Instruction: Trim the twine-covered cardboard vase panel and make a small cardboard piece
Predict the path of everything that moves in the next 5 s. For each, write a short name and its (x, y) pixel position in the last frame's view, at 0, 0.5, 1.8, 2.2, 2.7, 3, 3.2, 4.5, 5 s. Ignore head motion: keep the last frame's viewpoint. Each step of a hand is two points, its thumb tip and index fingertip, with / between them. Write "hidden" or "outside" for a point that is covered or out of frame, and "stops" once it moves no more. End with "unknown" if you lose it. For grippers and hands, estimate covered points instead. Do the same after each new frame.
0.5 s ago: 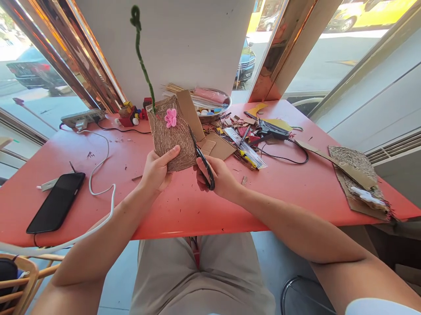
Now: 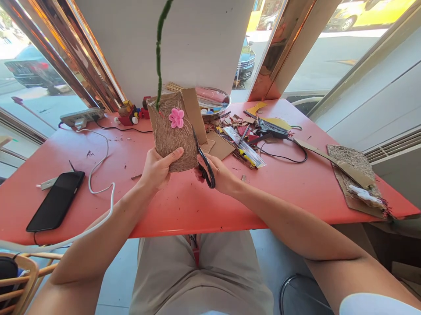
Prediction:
twine-covered cardboard vase panel with pink flower: (176, 131) (176, 131) (181, 134) (179, 133) (184, 134) (181, 133) (179, 131) (170, 129) (203, 145)
black scissors: (202, 157) (203, 155) (207, 153) (206, 152) (207, 152) (207, 150) (207, 150) (255, 119) (384, 101)
brown cardboard strip: hidden hidden hidden hidden hidden hidden hidden (235, 118) (359, 91)
left hand: (190, 148)/(180, 137) (189, 147)/(181, 141) (195, 150)/(186, 139) (193, 150)/(185, 139) (197, 152)/(186, 145) (196, 151)/(187, 139) (188, 147)/(181, 141) (161, 134)/(158, 133) (211, 155)/(203, 150)
right hand: (189, 151)/(198, 165) (190, 150)/(201, 167) (189, 143)/(201, 163) (186, 143)/(204, 163) (183, 143)/(204, 166) (187, 141)/(206, 165) (198, 146)/(203, 166) (234, 114)/(238, 117) (352, 88)/(343, 96)

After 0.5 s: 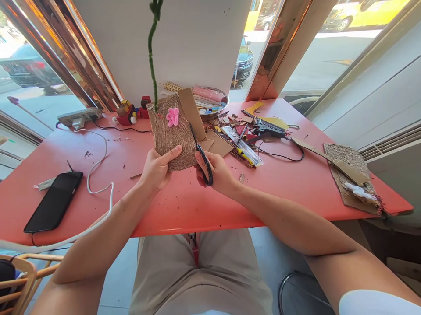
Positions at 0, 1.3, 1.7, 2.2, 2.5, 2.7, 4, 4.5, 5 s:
twine-covered cardboard vase panel with pink flower: (175, 130) (180, 133) (178, 133) (182, 134) (180, 133) (178, 131) (169, 129) (202, 144) (272, 97)
black scissors: (201, 154) (206, 152) (205, 151) (206, 152) (206, 149) (205, 149) (253, 118) (378, 101) (317, 112)
brown cardboard strip: hidden hidden hidden hidden hidden hidden (233, 117) (354, 91) (298, 108)
left hand: (188, 146)/(180, 141) (194, 149)/(185, 139) (192, 149)/(184, 139) (195, 152)/(185, 144) (194, 150)/(185, 139) (186, 146)/(180, 140) (160, 134)/(157, 132) (209, 154)/(202, 149) (284, 103)/(275, 101)
right hand: (189, 149)/(200, 166) (187, 142)/(199, 162) (184, 142)/(203, 162) (182, 142)/(202, 166) (185, 140)/(205, 164) (197, 145)/(202, 166) (232, 113)/(236, 116) (347, 88)/(338, 95) unknown

